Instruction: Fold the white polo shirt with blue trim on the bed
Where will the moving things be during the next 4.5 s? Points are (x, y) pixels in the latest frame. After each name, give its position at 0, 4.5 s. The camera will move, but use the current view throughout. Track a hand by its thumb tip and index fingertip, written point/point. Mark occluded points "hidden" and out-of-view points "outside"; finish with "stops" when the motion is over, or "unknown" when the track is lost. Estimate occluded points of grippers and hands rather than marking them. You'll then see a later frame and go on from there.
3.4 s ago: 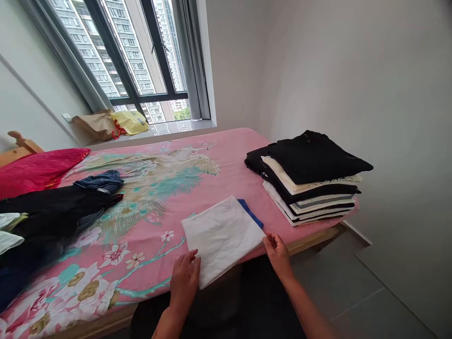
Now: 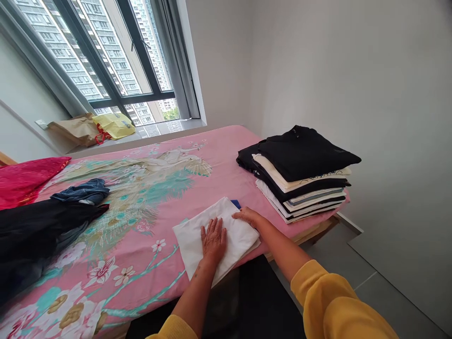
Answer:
white polo shirt with blue trim: (215, 239) (174, 282)

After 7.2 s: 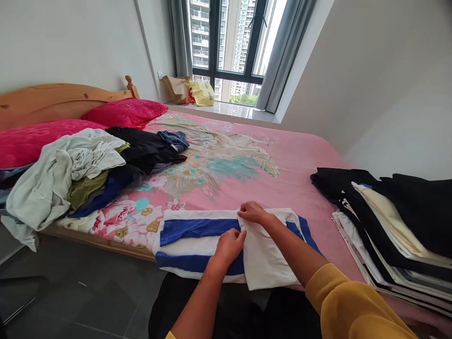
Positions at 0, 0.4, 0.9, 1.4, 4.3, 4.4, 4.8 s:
white polo shirt with blue trim: (240, 247) (240, 247) (242, 245) (244, 255) (275, 240) stops
left hand: (245, 232)/(243, 239) (242, 232)/(243, 239) (210, 248)/(209, 242) (162, 277)/(166, 263) (310, 229)/(297, 215) (309, 231)/(296, 216) (312, 228)/(298, 215)
right hand: (240, 212)/(242, 214) (240, 207)/(240, 207) (239, 235)/(238, 222) (200, 260)/(192, 245) unknown

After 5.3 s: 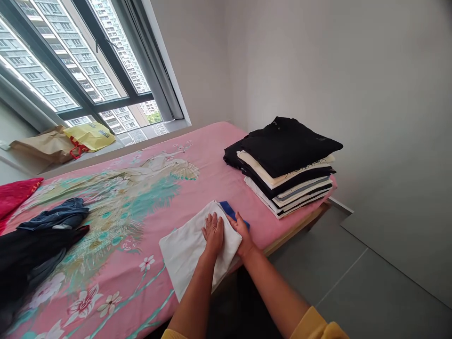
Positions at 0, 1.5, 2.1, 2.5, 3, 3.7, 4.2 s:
white polo shirt with blue trim: (201, 247) (204, 267) (204, 267) (204, 267) (204, 267) (205, 260) (205, 260)

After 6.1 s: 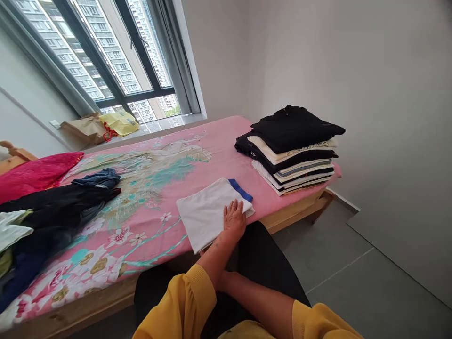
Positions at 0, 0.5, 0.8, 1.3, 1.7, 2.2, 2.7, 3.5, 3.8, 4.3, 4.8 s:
white polo shirt with blue trim: (213, 211) (214, 212) (215, 214) (216, 212) (214, 214) (211, 216) (208, 215) (207, 215) (181, 173) (189, 195) (196, 211)
left hand: (243, 213)/(242, 202) (210, 222)/(210, 210) (203, 225)/(195, 208) (192, 211)/(192, 202) (193, 213)/(192, 204) (182, 213)/(176, 209) (195, 237)/(200, 239) (194, 241)/(196, 242) (155, 180)/(156, 179) (168, 218)/(176, 212) (168, 250)/(178, 241)

